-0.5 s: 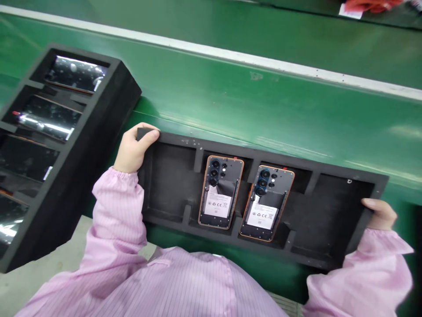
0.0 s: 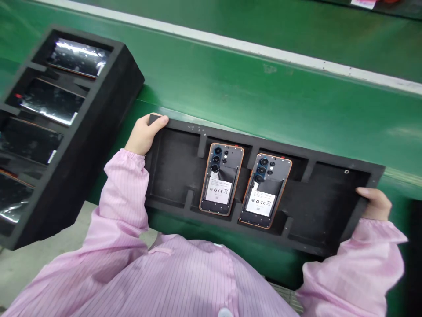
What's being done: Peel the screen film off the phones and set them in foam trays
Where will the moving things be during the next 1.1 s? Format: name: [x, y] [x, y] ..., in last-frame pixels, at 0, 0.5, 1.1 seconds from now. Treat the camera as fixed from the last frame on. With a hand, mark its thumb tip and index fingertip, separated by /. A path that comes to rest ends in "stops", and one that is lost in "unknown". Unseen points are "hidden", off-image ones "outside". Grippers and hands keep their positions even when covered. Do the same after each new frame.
right hand: [359, 192]/[362, 185] [357, 192]/[353, 182] [359, 192]/[359, 182]

